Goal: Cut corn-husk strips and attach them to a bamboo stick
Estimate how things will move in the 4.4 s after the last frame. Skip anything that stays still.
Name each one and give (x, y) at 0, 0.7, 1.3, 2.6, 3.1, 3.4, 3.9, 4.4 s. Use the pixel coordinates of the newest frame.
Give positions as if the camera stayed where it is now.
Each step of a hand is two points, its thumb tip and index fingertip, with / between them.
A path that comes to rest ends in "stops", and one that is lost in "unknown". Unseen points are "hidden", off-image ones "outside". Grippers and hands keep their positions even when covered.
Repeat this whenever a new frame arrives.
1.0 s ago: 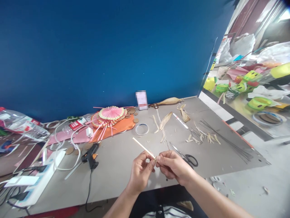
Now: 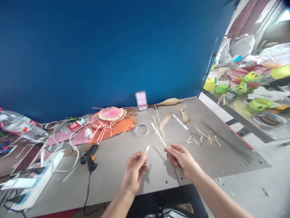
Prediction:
bamboo stick: (160, 136) (149, 153) stops
black-handled scissors: (185, 160) (185, 160) (185, 160) (183, 160) (167, 165) (163, 164) stops
left hand: (146, 156)/(145, 160) (147, 152)/(148, 152) (150, 151)/(151, 154) (144, 149)/(144, 151) (145, 149)/(145, 150) stops
right hand: (167, 147)/(166, 152) (152, 149)/(151, 151) (152, 152)/(154, 156) (190, 166)/(193, 168) (171, 175)/(174, 170) (167, 171)/(170, 167) (168, 170)/(172, 169) (168, 171)/(174, 170)

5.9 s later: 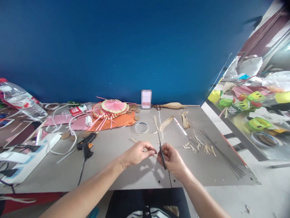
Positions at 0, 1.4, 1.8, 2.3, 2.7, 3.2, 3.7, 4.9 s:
black-handled scissors: (161, 151) (156, 159) (156, 159) (156, 159) (157, 159) (157, 159) (157, 159) (176, 159)
small pale corn-husk piece: (155, 153) (145, 140) (145, 139) (145, 139) (145, 139) (146, 140) (147, 141) (150, 145)
left hand: (155, 152)/(157, 154) (145, 142)/(145, 143) (145, 142)/(145, 143) (145, 141)/(146, 143) (146, 142)/(146, 143) (146, 142)/(146, 144) (148, 144)/(148, 147) (149, 147)/(150, 150)
right hand: (157, 158)/(163, 154) (155, 166)/(162, 167) (155, 166)/(161, 167) (155, 166)/(161, 167) (155, 166)/(162, 168) (156, 166)/(162, 167) (156, 166)/(162, 168) (182, 165)/(184, 164)

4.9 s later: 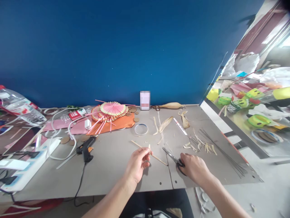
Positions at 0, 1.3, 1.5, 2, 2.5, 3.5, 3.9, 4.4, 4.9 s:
bamboo stick: (150, 153) (150, 153) (150, 153) (150, 153) (147, 151) (143, 144) (145, 145) (148, 148) (163, 131)
black-handled scissors: (176, 160) (182, 164) stops
small pale corn-husk piece: (150, 147) (156, 157) (155, 157) (154, 154) (148, 146) (152, 152) (152, 157) (155, 163) (153, 151)
left hand: (149, 149)/(150, 152) (157, 160)/(154, 162) (154, 160)/(152, 163) (148, 151)/(151, 153) (146, 150)/(146, 154) (150, 155)/(151, 159) (152, 158)/(151, 161) (154, 165)/(153, 166) (149, 156)/(148, 160)
right hand: (183, 166)/(185, 165) (157, 153)/(160, 157) (157, 154)/(162, 157) (157, 148)/(162, 153) (157, 156)/(156, 155) (152, 152)/(155, 160) (153, 153)/(155, 163) (157, 159)/(159, 169) (169, 146)/(169, 154)

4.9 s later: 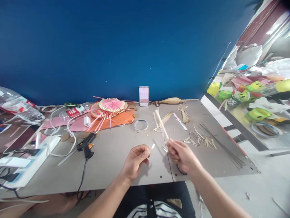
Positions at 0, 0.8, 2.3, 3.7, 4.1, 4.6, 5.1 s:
bamboo stick: (163, 127) (146, 143) (160, 132) (146, 141) (164, 131) (179, 129) (170, 133)
small pale corn-husk piece: (153, 147) (154, 156) (151, 149) (156, 149) (156, 148) hidden hidden
left hand: (149, 152)/(148, 156) (153, 157)/(153, 159) (150, 147)/(150, 150) (155, 152)/(156, 155) (153, 152)/(153, 155) (156, 153)/(156, 151) (155, 135)/(155, 129)
right hand: (169, 142)/(169, 150) (155, 152)/(157, 164) (154, 150)/(157, 152) (155, 151)/(157, 160) (161, 144)/(161, 147) (180, 142)/(180, 144) (172, 145)/(172, 141)

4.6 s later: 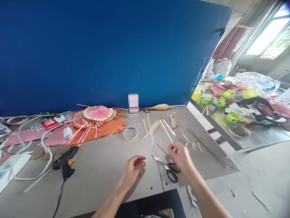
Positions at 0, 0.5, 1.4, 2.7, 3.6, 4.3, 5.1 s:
bamboo stick: (168, 134) (160, 139) (147, 124) (138, 136) stops
long narrow corn-husk strip: (146, 128) (145, 129) (143, 133) (147, 140) (144, 158) (143, 151) (143, 146)
left hand: (146, 162)/(146, 159) (145, 142)/(145, 136) (144, 142)/(145, 144) (146, 154)/(145, 159) (146, 150)/(145, 151) (142, 146)/(142, 145) (139, 144)/(139, 145)
right hand: (169, 148)/(169, 150) (162, 151)/(162, 147) (145, 141)/(144, 141) (149, 128)/(150, 130) (146, 140)/(148, 141) (152, 134)/(152, 134) (145, 153)/(147, 157)

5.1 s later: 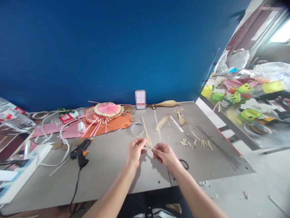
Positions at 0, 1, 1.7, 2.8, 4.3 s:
short pale corn-husk strip: (149, 145) (147, 143) (147, 143) (152, 142) (144, 139)
left hand: (146, 139)/(146, 140) (150, 144)/(150, 149) (148, 143)/(149, 147) (153, 150)/(153, 152) (145, 146)/(145, 150)
right hand: (152, 148)/(154, 152) (152, 149)/(153, 154) (154, 154)/(153, 155) (154, 150)/(155, 155) (181, 168)/(181, 167)

